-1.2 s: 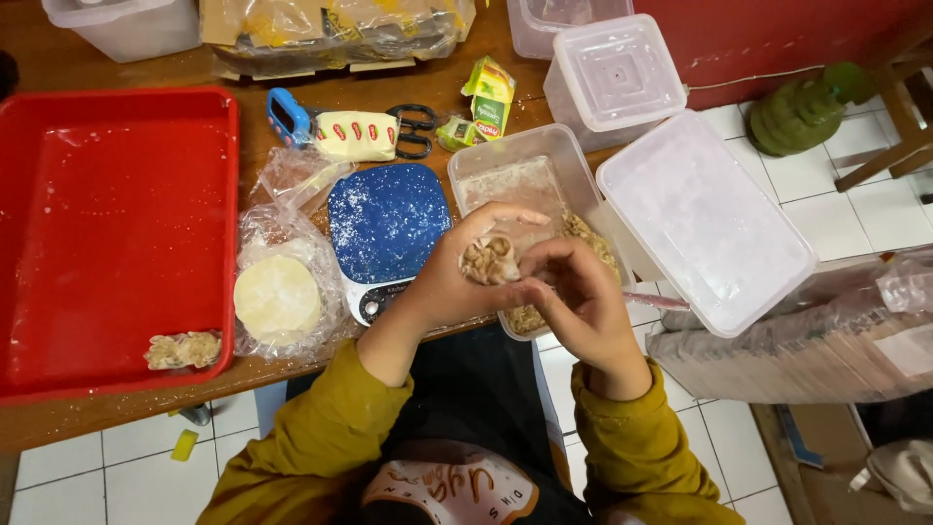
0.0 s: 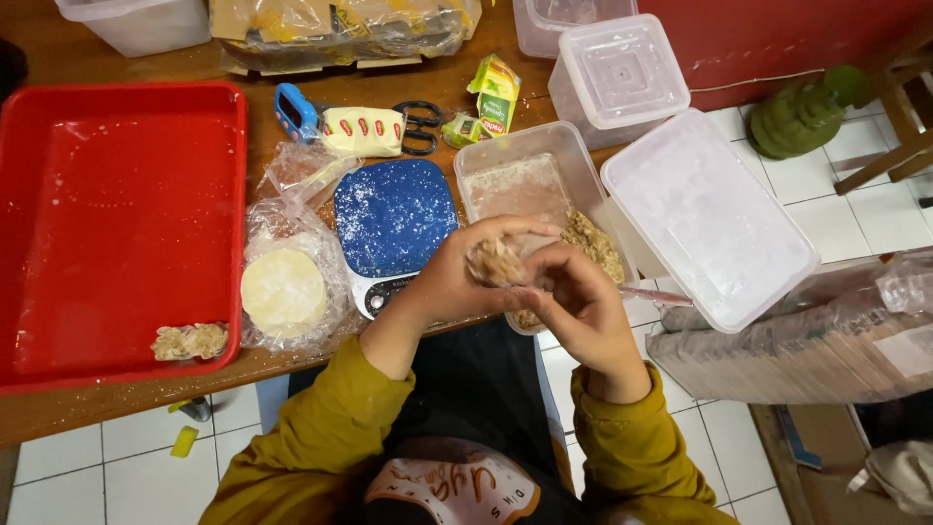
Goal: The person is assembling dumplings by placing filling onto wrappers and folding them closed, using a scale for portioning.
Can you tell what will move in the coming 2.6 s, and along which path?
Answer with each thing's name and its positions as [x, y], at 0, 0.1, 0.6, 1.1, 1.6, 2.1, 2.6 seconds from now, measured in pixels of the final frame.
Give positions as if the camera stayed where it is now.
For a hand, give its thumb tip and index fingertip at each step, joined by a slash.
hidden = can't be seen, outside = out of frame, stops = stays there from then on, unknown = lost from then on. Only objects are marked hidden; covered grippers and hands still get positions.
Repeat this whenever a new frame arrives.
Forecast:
open-topped filled dumpling: [496, 262] [494, 274] [470, 254] [472, 251] [468, 287] [439, 269] [372, 272]
metal fork: [639, 293] [639, 293] [639, 293] [593, 284] [529, 303] [488, 313] [381, 311]
left hand: [542, 303]/[551, 229] [546, 320]/[561, 239] [518, 284]/[525, 235] [518, 283]/[498, 262] [509, 310]/[495, 286] [486, 295]/[459, 276] [404, 287]/[387, 269]
right hand: [523, 293]/[525, 269] [521, 301]/[514, 269] [558, 292]/[545, 251] [617, 290]/[619, 281] [577, 308]/[549, 295] [539, 321]/[518, 298] [434, 316]/[432, 296]

